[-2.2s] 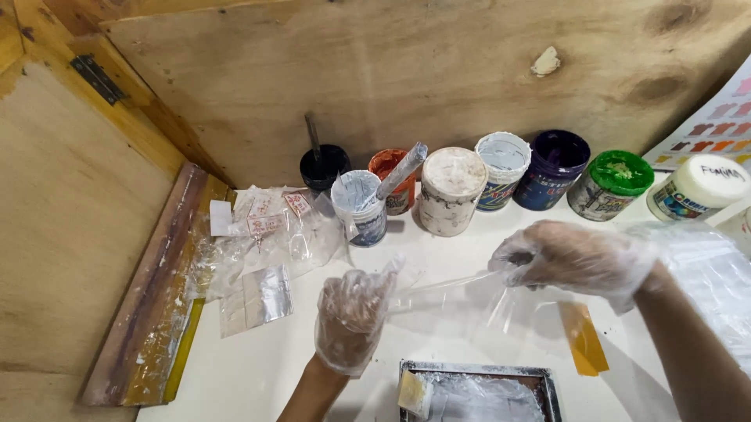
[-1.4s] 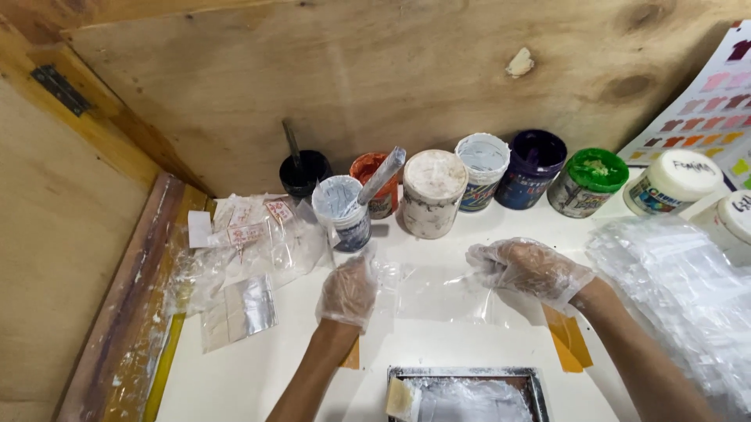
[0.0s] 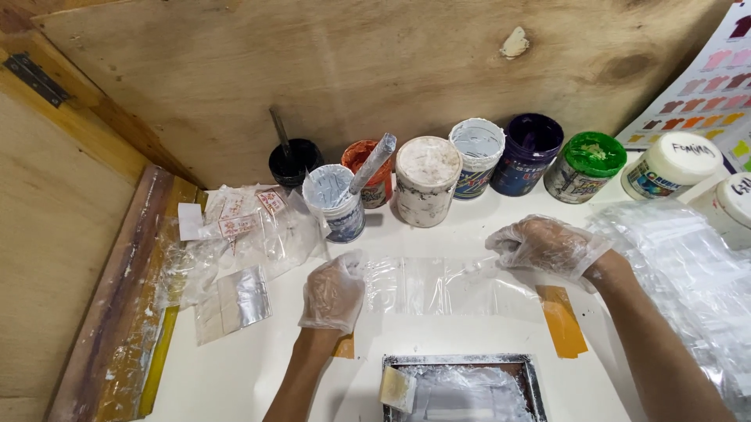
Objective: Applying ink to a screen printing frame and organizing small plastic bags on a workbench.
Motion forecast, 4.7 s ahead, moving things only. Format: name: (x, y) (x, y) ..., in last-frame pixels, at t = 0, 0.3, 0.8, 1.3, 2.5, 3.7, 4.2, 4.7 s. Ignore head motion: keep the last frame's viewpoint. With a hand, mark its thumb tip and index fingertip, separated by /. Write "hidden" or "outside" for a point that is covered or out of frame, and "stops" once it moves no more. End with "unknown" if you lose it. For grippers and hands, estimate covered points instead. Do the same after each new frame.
left hand: (362, 265)/(360, 253) (380, 276)/(355, 251) (364, 279)/(361, 252) (371, 271)/(365, 241) (371, 280)/(366, 251) (370, 274)/(366, 257) (358, 265)/(357, 239) (384, 255)/(378, 229)
right hand: (496, 267)/(489, 248) (497, 264)/(497, 244) (499, 260)/(507, 250) (504, 270)/(496, 249) (497, 265)/(489, 243) (510, 272)/(499, 244) (521, 270)/(527, 247) (508, 190)/(517, 162)

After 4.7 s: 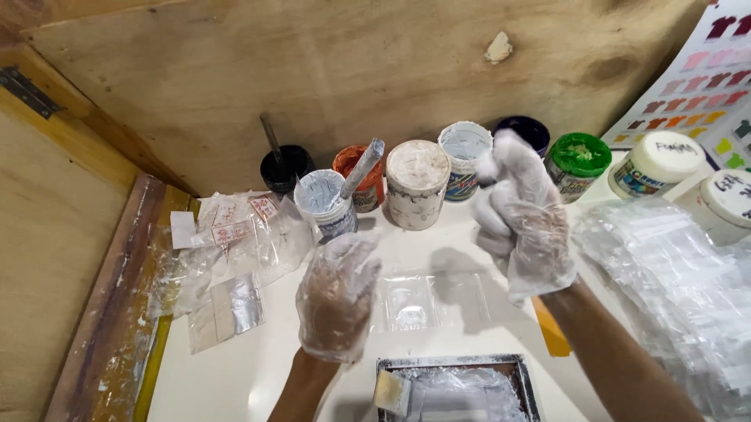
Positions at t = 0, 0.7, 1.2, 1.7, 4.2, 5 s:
small screen printing frame: (455, 396) (455, 396) (455, 396) (417, 393) (421, 297) (433, 332)
small yellow squeegee: (392, 393) (392, 393) (392, 393) (392, 393) (441, 283) (455, 209)
left hand: (375, 261)/(369, 235) (423, 244)/(429, 222) (363, 240)/(379, 235) (345, 261)/(315, 237) (368, 246)/(345, 192) (369, 259)/(359, 225)
right hand: (494, 195)/(502, 168) (608, 154)/(480, 84) (426, 245)/(418, 255) (395, 341)/(400, 341) (456, 276)/(445, 263) (467, 207)/(477, 203)

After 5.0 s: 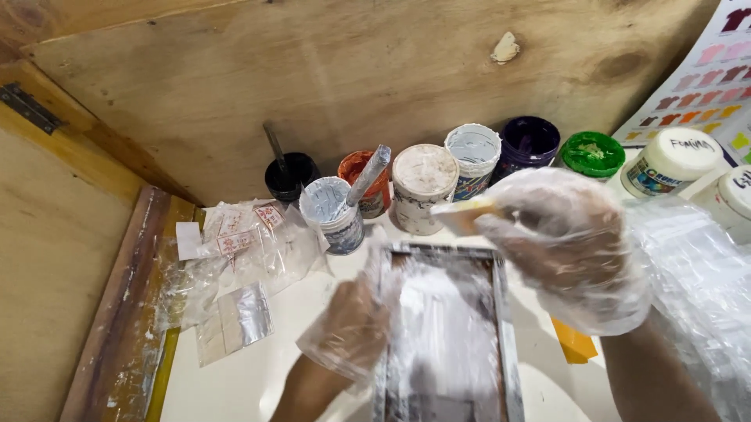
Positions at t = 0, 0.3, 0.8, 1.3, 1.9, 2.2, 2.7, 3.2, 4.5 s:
small screen printing frame: (444, 342) (470, 385) (372, 329) (375, 322) stops
small yellow squeegee: (465, 216) (486, 201) (389, 265) (392, 291) (391, 291) (392, 290) (390, 284) (405, 236) (362, 268)
left hand: (376, 266)/(366, 232) (342, 278)/(342, 262) (306, 287)/(319, 290) (311, 284)/(321, 296) (336, 290)/(325, 294) (333, 294)/(319, 291) (293, 301)/(316, 277) (295, 305)/(314, 288) (287, 303)/(303, 296)
right hand: (480, 216)/(489, 211) (508, 193)/(515, 193) (397, 249)/(388, 258) (389, 281)/(381, 273) (392, 283)/(390, 283) (403, 283)/(398, 275) (398, 274)/(382, 260) (408, 223)/(402, 233) (369, 270)/(368, 269)

